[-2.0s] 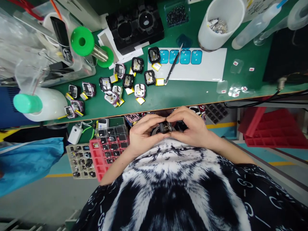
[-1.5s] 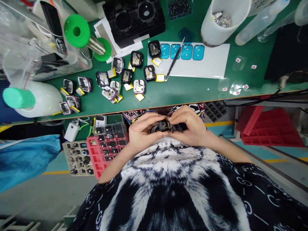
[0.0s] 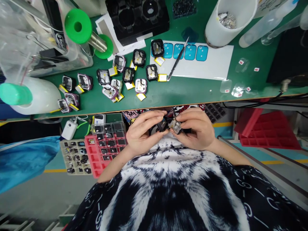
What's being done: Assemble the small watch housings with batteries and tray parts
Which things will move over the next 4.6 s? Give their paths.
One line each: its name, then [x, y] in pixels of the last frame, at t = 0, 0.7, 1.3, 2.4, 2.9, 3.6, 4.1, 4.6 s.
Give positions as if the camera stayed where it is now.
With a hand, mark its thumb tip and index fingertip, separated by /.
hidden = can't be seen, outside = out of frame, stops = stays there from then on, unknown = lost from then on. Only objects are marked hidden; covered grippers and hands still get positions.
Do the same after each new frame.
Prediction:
black watch housing with battery: [162, 124] [161, 123] [159, 121] [109, 93] [94, 91] [97, 93] stops
black watch screen with silver back: [176, 126] [183, 124] [192, 116] [178, 91] [176, 90] [155, 112] [117, 129] [107, 147]
left hand: [168, 133]/[165, 118] [167, 132]/[163, 117] [162, 131]/[157, 109] [104, 91]/[107, 86] [90, 87]/[88, 82] [158, 119]/[155, 102] [117, 129]/[119, 125] [112, 147]/[110, 143]
right hand: [169, 131]/[179, 129] [174, 130]/[189, 124] [183, 122]/[202, 114] [173, 97]/[182, 84] [172, 97]/[180, 84] [158, 117]/[147, 108] [158, 107]/[152, 99] [154, 109]/[150, 106]

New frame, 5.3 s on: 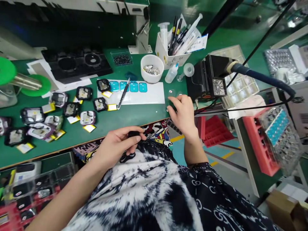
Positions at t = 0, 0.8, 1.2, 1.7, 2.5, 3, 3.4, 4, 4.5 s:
black watch screen with silver back: [134, 135] [133, 135] [132, 136] [131, 134] [130, 140] [126, 137] stops
clear protective film with red tab: hidden hidden hidden hidden [150, 117] [129, 137] stops
left hand: [141, 136]/[144, 132] [141, 136]/[143, 131] [138, 136]/[140, 131] [139, 136]/[141, 131] [126, 127]/[141, 131] [121, 122]/[135, 132] [121, 122]/[129, 136] [122, 123]/[127, 138] [123, 124]/[127, 141]
right hand: [170, 105]/[168, 98] [169, 106]/[167, 104] [167, 101]/[168, 104] [165, 101]/[167, 105] [151, 110]/[153, 109] [130, 130]/[133, 128] [129, 131]/[131, 131] stops

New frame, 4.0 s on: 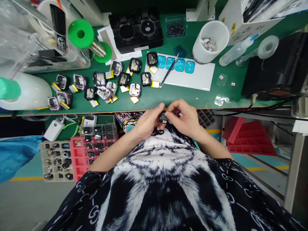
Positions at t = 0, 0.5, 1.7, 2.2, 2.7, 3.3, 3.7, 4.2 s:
black watch screen with silver back: [163, 118] [164, 119] [103, 131] [95, 166] [100, 161] hidden hidden hidden
clear protective film with red tab: [164, 119] [165, 119] [102, 132] [95, 166] [100, 161] hidden hidden hidden
left hand: [165, 102]/[164, 119] [166, 104]/[164, 121] [104, 127]/[107, 125] [94, 161]/[96, 161] [98, 157]/[97, 162] [93, 109]/[94, 113] [97, 98]/[92, 92] [85, 83]/[80, 78]
right hand: [167, 112]/[170, 113] [167, 112]/[170, 113] [169, 104]/[171, 100] unknown

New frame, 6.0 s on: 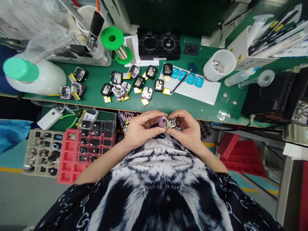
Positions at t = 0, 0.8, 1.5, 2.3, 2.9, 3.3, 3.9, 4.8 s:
purple watch housing with battery: [164, 122] [165, 123] [164, 121] [138, 102] [105, 73] [102, 73] stops
black watch screen with silver back: [172, 123] [175, 124] [174, 127] [182, 110] [177, 111] [170, 116] [177, 123] [179, 126]
left hand: [167, 131]/[166, 115] [168, 133]/[167, 116] [167, 130]/[165, 113] [136, 98]/[140, 92] [97, 68]/[102, 65] [158, 115]/[157, 102] [177, 123]/[176, 115] [182, 124]/[181, 121]
right hand: [166, 129]/[171, 119] [167, 130]/[174, 120] [166, 130]/[174, 124] [177, 113]/[181, 105] [174, 114]/[176, 106] [167, 119]/[171, 106] [169, 131]/[175, 113] [233, 126]/[235, 117]

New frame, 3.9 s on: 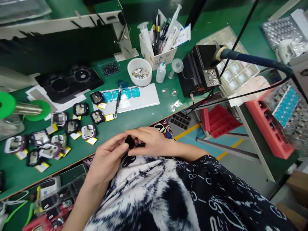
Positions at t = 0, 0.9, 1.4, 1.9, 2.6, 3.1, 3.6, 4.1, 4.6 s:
black watch screen with silver back: [130, 142] [134, 143] [136, 139] [121, 143] [120, 141] [121, 142] [112, 154] [69, 229] outside
clear protective film with red tab: [180, 104] [177, 104] [180, 102] [142, 120] [125, 139] [126, 139] [120, 148] [73, 226] outside
left hand: [128, 143]/[126, 134] [133, 140]/[136, 135] [134, 138]/[139, 133] [119, 144]/[122, 134] [119, 142]/[122, 133] [119, 142]/[123, 134] [103, 157]/[112, 148] [82, 218]/[76, 221] [85, 220]/[83, 230]
right hand: [125, 155]/[123, 134] [183, 110]/[179, 102] [183, 106]/[178, 103] [143, 130]/[135, 129] [129, 143]/[120, 146] [128, 146]/[122, 148] [132, 152]/[124, 153] unknown

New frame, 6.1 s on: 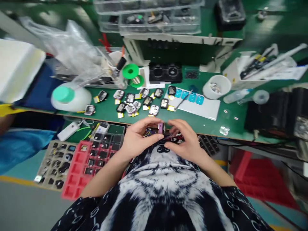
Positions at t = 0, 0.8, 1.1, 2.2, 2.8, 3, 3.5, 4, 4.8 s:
purple watch housing with battery: [160, 128] [173, 133] [172, 133] [172, 130] [171, 121] [174, 118] [177, 116] stops
black watch screen with silver back: [164, 128] [178, 134] [180, 135] [180, 137] [195, 125] [197, 122] [198, 124] [187, 131] [175, 133]
left hand: [163, 136]/[160, 121] [173, 143]/[178, 129] [174, 142]/[176, 128] [170, 135]/[171, 122] [173, 127]/[171, 115] [175, 125]/[175, 117] [177, 125]/[180, 117] [185, 138]/[184, 123] [174, 131]/[178, 129]
right hand: [166, 141]/[169, 124] [175, 140]/[180, 131] [176, 140]/[182, 130] [175, 143]/[183, 133] [191, 128]/[199, 121] [192, 126]/[200, 118] [193, 128]/[200, 119] [183, 134]/[186, 122] [210, 133]/[208, 128]

